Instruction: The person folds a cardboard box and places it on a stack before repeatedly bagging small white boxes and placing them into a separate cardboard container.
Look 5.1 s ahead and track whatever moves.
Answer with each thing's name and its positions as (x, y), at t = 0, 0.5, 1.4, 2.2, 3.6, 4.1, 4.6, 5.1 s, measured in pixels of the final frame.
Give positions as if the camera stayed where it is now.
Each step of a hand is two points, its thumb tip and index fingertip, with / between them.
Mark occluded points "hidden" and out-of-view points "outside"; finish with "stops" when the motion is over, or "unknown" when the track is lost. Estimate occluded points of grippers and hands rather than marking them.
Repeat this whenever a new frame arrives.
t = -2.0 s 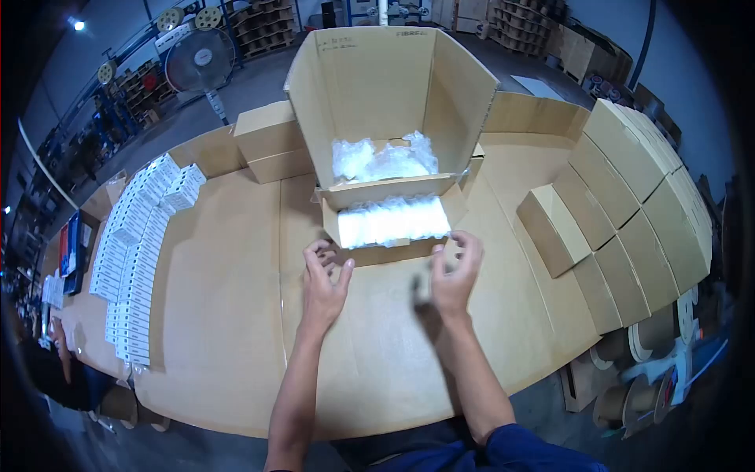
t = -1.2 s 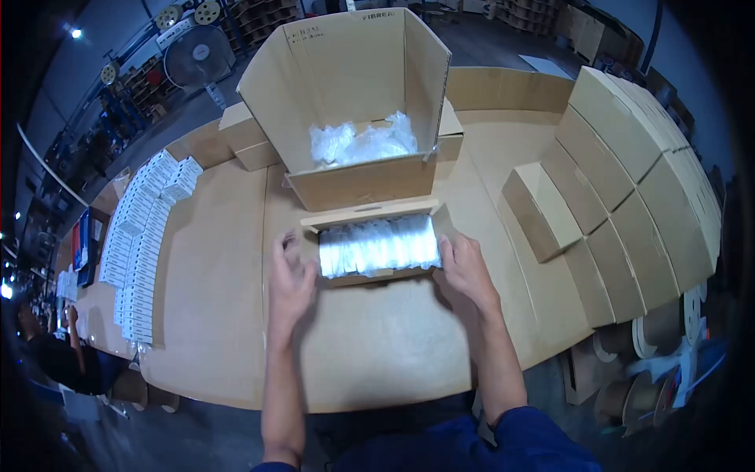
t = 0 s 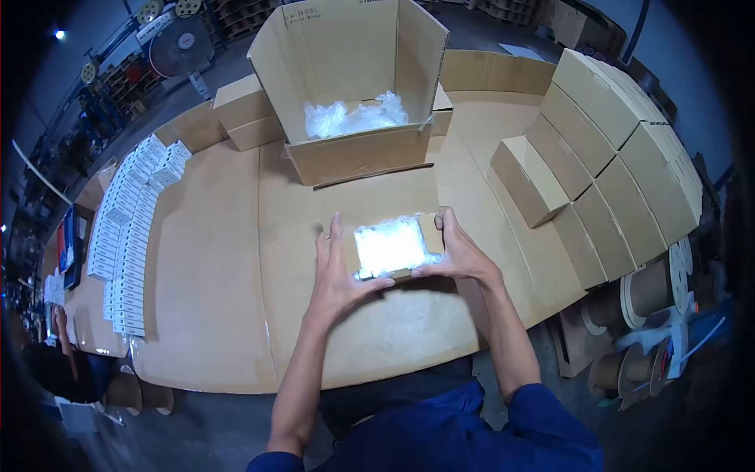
left hand: (391, 283)/(333, 215) (389, 265)/(326, 204) (369, 272)/(342, 255) (351, 279)/(356, 262) (382, 278)/(377, 280) (381, 277)/(375, 283) (383, 279)/(361, 255) (376, 269)/(348, 238)
right hand: (411, 276)/(437, 226) (401, 264)/(436, 226) (397, 284)/(403, 272) (442, 264)/(446, 257) (405, 274)/(412, 277) (405, 273)/(414, 277) (400, 274)/(433, 255) (406, 273)/(432, 241)

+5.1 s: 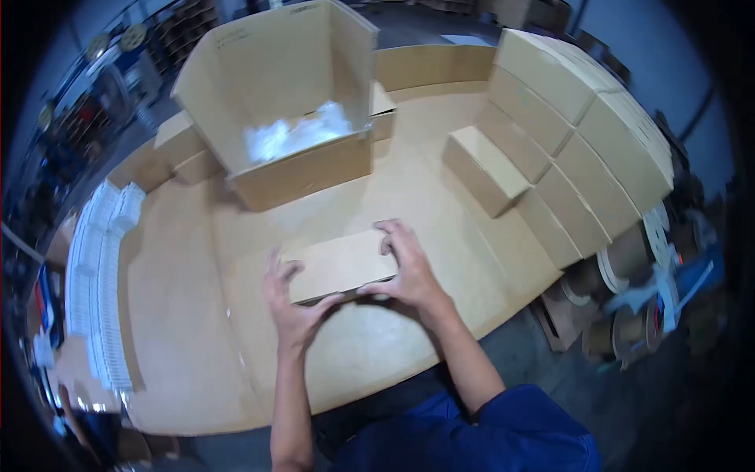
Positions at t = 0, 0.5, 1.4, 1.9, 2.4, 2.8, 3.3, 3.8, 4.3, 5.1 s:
brown cardboard box filled with bagged items: (340, 268) (469, 253) (538, 237) stops
left hand: (334, 292)/(300, 265) (418, 263)/(431, 242) (497, 260)/(510, 231) (290, 438)/(297, 446) (263, 345)/(269, 354) (260, 356)/(266, 366) (275, 405)/(280, 412) (279, 464)/(278, 457) (431, 121)/(435, 107) (398, 89)/(392, 84)
right hand: (366, 290)/(387, 254) (484, 287)/(510, 262) (541, 292)/(555, 289) (446, 395)/(444, 385) (437, 371)/(439, 368) (433, 373)/(435, 371) (453, 427)/(452, 423) (489, 334)/(483, 338) (416, 138)/(410, 130) (392, 124)/(397, 105)

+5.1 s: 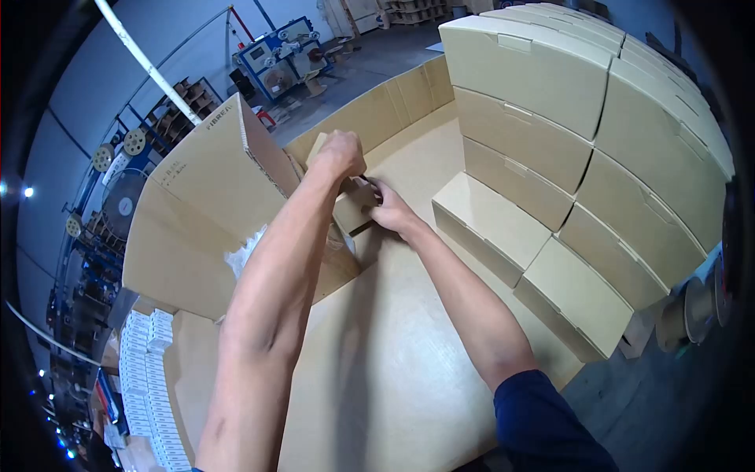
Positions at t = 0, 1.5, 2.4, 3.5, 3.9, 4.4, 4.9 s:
brown cardboard box with hinged lid: (352, 198) (325, 438) (293, 389) (293, 328) (282, 331) stops
left hand: (351, 166)/(345, 161) (315, 453)/(276, 421) (235, 405)/(226, 392) (246, 344)/(238, 343) (244, 388)/(222, 375) (175, 386)/(166, 380) (160, 353)/(151, 344)
right hand: (363, 209)/(366, 178) (356, 432)/(336, 402) (339, 363)/(331, 356) (315, 315)/(301, 295) (301, 318)/(288, 305) (178, 375)/(165, 365) (163, 334)/(147, 324)

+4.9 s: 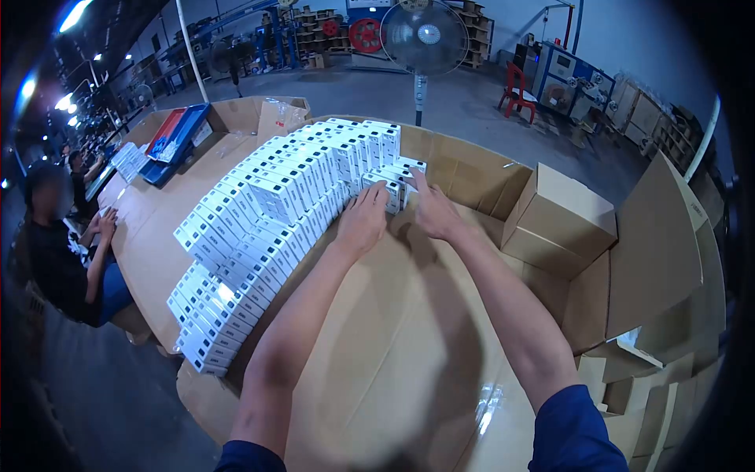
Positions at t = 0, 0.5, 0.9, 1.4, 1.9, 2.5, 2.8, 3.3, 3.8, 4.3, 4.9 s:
small white product box: (380, 194) (395, 221) (604, 388) (701, 332) (700, 333) (703, 330) hidden hidden hidden outside outside
clear plastic bag: hidden hidden hidden hidden hidden (666, 311) (692, 352) outside outside outside outside
left hand: (379, 213)/(383, 193) (381, 230)/(384, 212) (524, 390)/(553, 388) (664, 322)/(667, 316) (596, 365)/(589, 362) (687, 296)/(682, 281) unknown
right hand: (422, 207)/(412, 170) (433, 225)/(427, 181) (573, 384)/(563, 351) (691, 331)/(685, 321) (684, 331)/(677, 322) (681, 330)/(685, 304) (699, 357)/(695, 333) outside outside outside outside

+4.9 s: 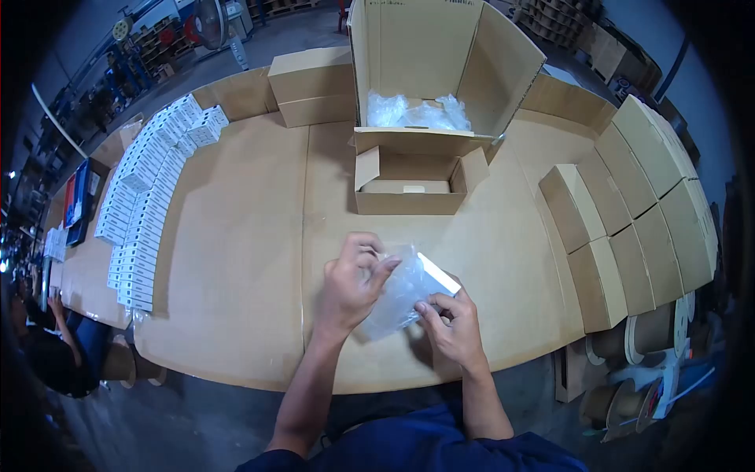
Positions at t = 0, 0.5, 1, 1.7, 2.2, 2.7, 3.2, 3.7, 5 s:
small white product box: (429, 283) (434, 277) (424, 225) (399, 270) (387, 269) (396, 282) (398, 285) (397, 284) (406, 239)
clear plastic bag: (393, 295) (390, 278) (400, 299) (398, 297) (387, 291) (396, 282) (397, 285) (397, 283) (404, 240)
left hand: (400, 257)/(375, 243) (407, 306)/(384, 272) (405, 323)/(390, 295) (403, 318)/(386, 289) (358, 285)/(373, 275) (359, 279)/(370, 259) (381, 284)/(388, 268) (371, 274)/(386, 274) (375, 266)/(366, 230)
right hand: (418, 307)/(423, 303) (420, 307)/(420, 298) (450, 240)/(474, 222) (417, 249)/(426, 240) (420, 280)/(419, 271) (429, 275)/(428, 266) (411, 291)/(411, 275) (425, 298)/(421, 287) (435, 262)/(429, 250)

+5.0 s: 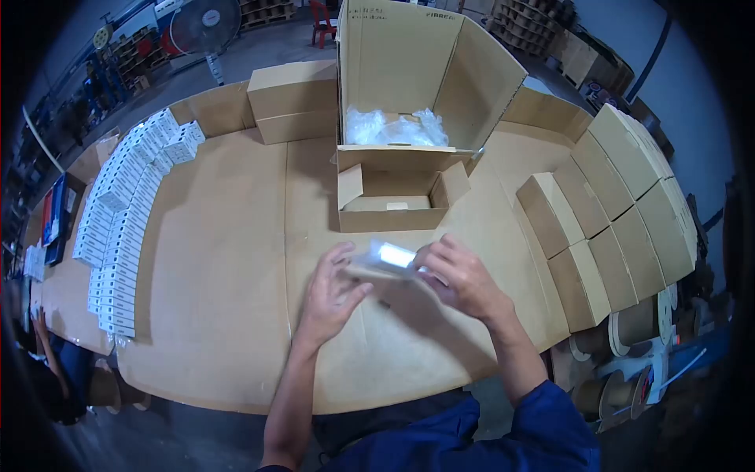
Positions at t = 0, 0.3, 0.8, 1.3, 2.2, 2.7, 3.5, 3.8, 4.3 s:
small white product box: (394, 257) (435, 177) (436, 185) (437, 190) stops
clear plastic bag: (393, 258) (436, 180) (436, 185) (437, 189) stops
small white product box: (179, 151) (179, 151) (179, 151) (179, 151) (179, 151) (177, 151) (195, 170) (293, 192) (474, 97)
left hand: (364, 285)/(353, 249) (346, 252)/(345, 208) (351, 252)/(346, 209) (349, 254)/(345, 211) (185, 187)/(180, 177) (178, 170)/(176, 158) (187, 193)/(183, 174) (269, 225)/(277, 210) (414, 127)/(419, 119)
right hand: (425, 278)/(419, 267) (453, 198)/(456, 189) (443, 190)/(447, 183) (444, 195)/(447, 194) (211, 165)/(201, 149) (193, 146)/(185, 128) (214, 182)/(215, 163) (290, 199)/(280, 182) (475, 103)/(466, 98)

